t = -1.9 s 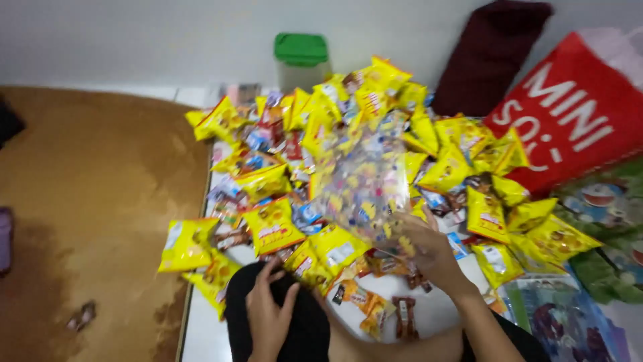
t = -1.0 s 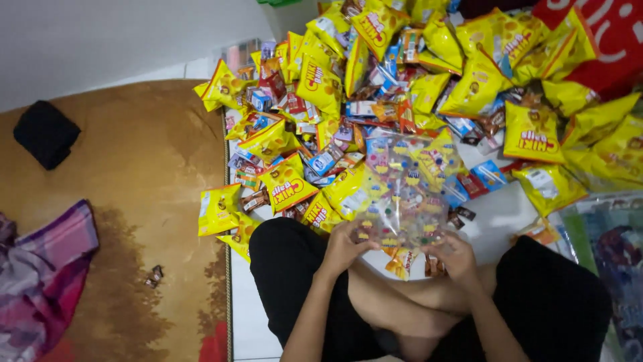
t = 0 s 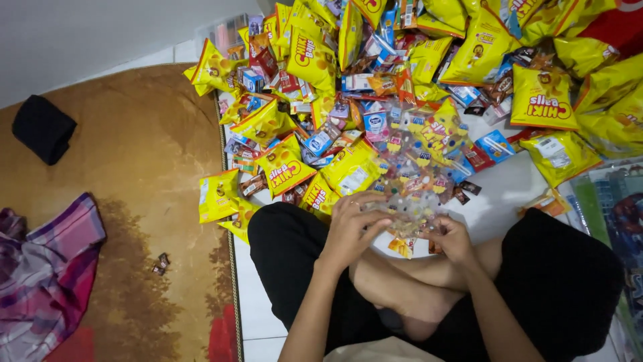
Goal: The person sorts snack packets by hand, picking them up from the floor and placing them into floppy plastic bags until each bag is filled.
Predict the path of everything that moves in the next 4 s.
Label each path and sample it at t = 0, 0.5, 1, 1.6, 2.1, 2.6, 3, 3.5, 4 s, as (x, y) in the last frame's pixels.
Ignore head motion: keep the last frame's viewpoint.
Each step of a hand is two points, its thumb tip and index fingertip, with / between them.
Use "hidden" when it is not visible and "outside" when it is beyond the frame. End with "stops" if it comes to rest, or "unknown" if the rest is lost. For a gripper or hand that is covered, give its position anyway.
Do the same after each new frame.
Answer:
clear patterned plastic bag: (417, 176) (414, 175) (418, 170) (421, 174) (418, 167) (441, 186) (433, 196) (437, 208) (443, 170)
blue and pink milk carton: (457, 169) (457, 169) (457, 169) (460, 170) (502, 158) (415, 215) (418, 232) (436, 220) (432, 199)
left hand: (393, 222)/(395, 218) (388, 228)/(391, 225) (381, 240)/(397, 235) (362, 247)/(385, 220) (360, 234)/(390, 198) (394, 236)/(394, 217) (397, 234)/(405, 202) (397, 220)/(430, 182) (375, 162)/(438, 119)
right hand: (420, 235)/(431, 230) (418, 237)/(428, 232) (446, 218)/(438, 230) (453, 182)/(464, 158) (522, 163)/(503, 145) (415, 230)/(408, 194) (437, 236)/(420, 215) (461, 207)/(450, 186) (482, 140)/(478, 110)

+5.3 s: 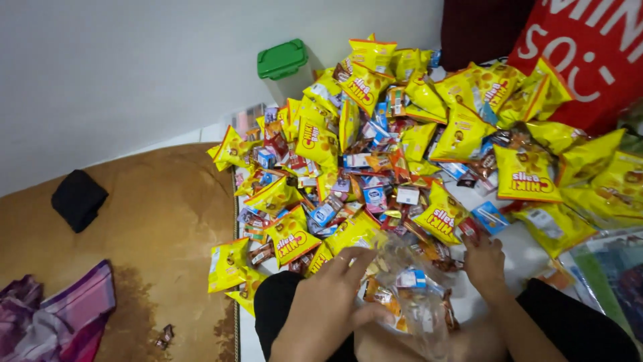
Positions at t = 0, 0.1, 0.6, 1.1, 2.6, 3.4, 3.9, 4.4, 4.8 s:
clear patterned plastic bag: (414, 292) (410, 288) (417, 300) (433, 294) (388, 255) (398, 238) (395, 204) (394, 219) (398, 242)
blue and pink milk carton: (412, 281) (413, 277) (411, 281) (409, 286) hidden (395, 279) (395, 227) (397, 236) (401, 268)
dark red snack packet: (469, 230) (471, 231) (474, 238) (505, 246) hidden hidden hidden hidden hidden
orange and white snack packet: (556, 277) (556, 277) (556, 277) (556, 277) (556, 277) (556, 277) (546, 272) (538, 267) (531, 264)
left hand: (395, 315)/(376, 254) (386, 307)/(377, 276) (436, 319)/(422, 309) (383, 308)/(391, 308) (365, 232)/(368, 229) (364, 228)/(364, 225) (353, 217)/(368, 218) (343, 235)/(361, 237) (343, 262)/(365, 261)
right hand: (468, 252)/(465, 234) (468, 251)/(473, 236) (476, 255)/(485, 237) (514, 246)/(522, 255) (485, 197)/(484, 188) (493, 249)/(500, 230) (509, 234)/(494, 212) (539, 246)/(524, 229) (515, 274)/(543, 256)

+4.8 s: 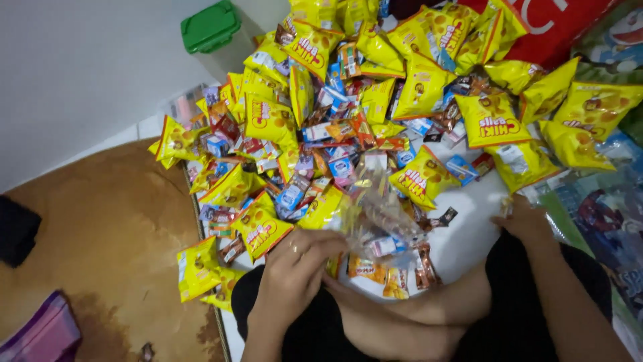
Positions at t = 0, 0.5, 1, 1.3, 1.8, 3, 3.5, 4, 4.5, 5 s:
clear patterned plastic bag: (380, 216) (365, 231) (357, 256) (355, 238) (358, 236) (367, 182) (322, 167) (347, 237) (360, 241) (371, 247)
blue and pink milk carton: (387, 245) (372, 277) (362, 297) (360, 288) (364, 284) hidden hidden hidden hidden hidden
dark red snack packet: hidden hidden hidden hidden hidden (368, 186) (320, 174) (353, 240) (362, 246) (370, 252)
orange and white snack packet: (508, 207) (509, 194) (324, 228) (288, 197) hidden hidden hidden hidden hidden hidden
long orange-red wafer packet: hidden hidden hidden hidden hidden hidden (401, 118) (361, 144) hidden hidden
left hand: (320, 251)/(346, 244) (314, 201)/(325, 199) (316, 218)/(326, 218) (312, 217)/(324, 217) (315, 215)/(325, 215) (333, 209)/(338, 214) (291, 195)/(320, 202) (306, 228)/(325, 224) (299, 237)/(313, 237) (298, 232)/(312, 233)
right hand: (492, 219)/(515, 197) (507, 182)/(532, 179) (384, 175)/(377, 162) (379, 135)/(377, 124) (366, 164)/(367, 157) (394, 145)/(388, 131) (390, 120)/(400, 133) (369, 145)/(369, 105) (389, 192)/(395, 187) (431, 193)/(425, 184)

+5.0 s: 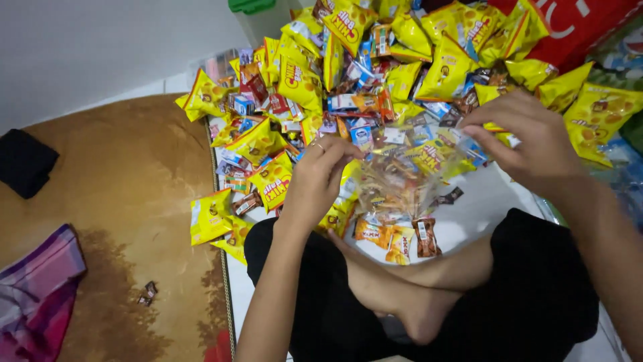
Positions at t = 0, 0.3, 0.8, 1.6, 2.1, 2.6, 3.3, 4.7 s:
dark red snack packet: (409, 176) (413, 179) (412, 173) (415, 172) (419, 173) (408, 179) (404, 192) hidden
brown chocolate snack packet: (426, 237) (426, 237) (425, 240) (452, 240) stops
small dark candy packet: (440, 200) (440, 200) (440, 200) (444, 195) hidden hidden (475, 150) hidden
left hand: (346, 156)/(359, 157) (351, 155)/(366, 155) (351, 150)/(367, 154) (350, 154)/(366, 157) (353, 155)/(368, 157) (346, 162)/(360, 165) (353, 166)/(366, 171) (323, 147)/(336, 144)
right hand: (465, 133)/(460, 127) (480, 137)/(478, 127) (424, 227)/(420, 225) (437, 220)/(438, 216) (444, 219)/(445, 219) (447, 223)/(447, 222) (439, 141)/(424, 148) (440, 157)/(444, 154)

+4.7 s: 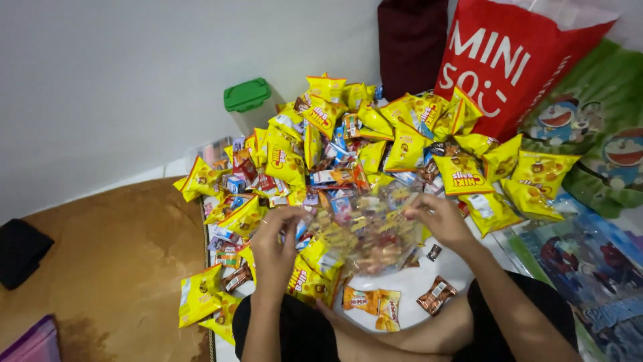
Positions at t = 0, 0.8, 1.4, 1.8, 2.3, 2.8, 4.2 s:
clear patterned plastic bag: (370, 231) (370, 223) (377, 216) (379, 204) (377, 216) (384, 255) (385, 249)
yellow Chiki Balls packet: (407, 214) (407, 214) (407, 214) (409, 203) (456, 128) (393, 161) (404, 198)
left hand: (296, 217)/(306, 214) (300, 202)/(309, 198) (329, 211)/(340, 204) (333, 228)/(335, 215) (348, 218)/(342, 188) (341, 186)/(311, 154) (341, 218)/(348, 214)
right hand: (403, 218)/(407, 215) (409, 210)/(416, 209) (441, 203)/(452, 212) (424, 206)/(415, 203) (518, 127)/(525, 123) (440, 150)/(456, 113) (424, 182)/(430, 166)

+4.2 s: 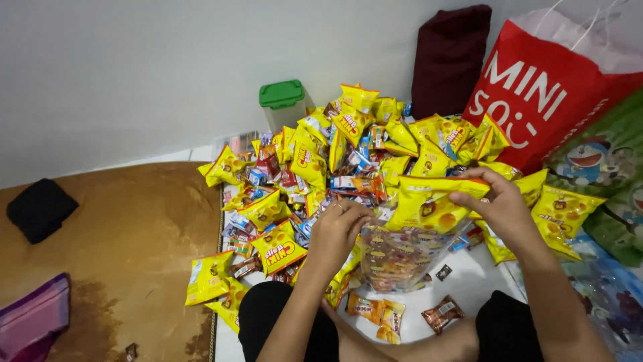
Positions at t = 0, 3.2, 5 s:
clear patterned plastic bag: (404, 253) (614, 200) (614, 200)
yellow Chiki Balls packet: (434, 204) (631, 198) (631, 198)
Spider-Man plastic bag: (603, 302) (603, 302) (380, 245)
right hand: (450, 195)/(457, 182) (619, 261)/(640, 268) (372, 303)/(372, 312)

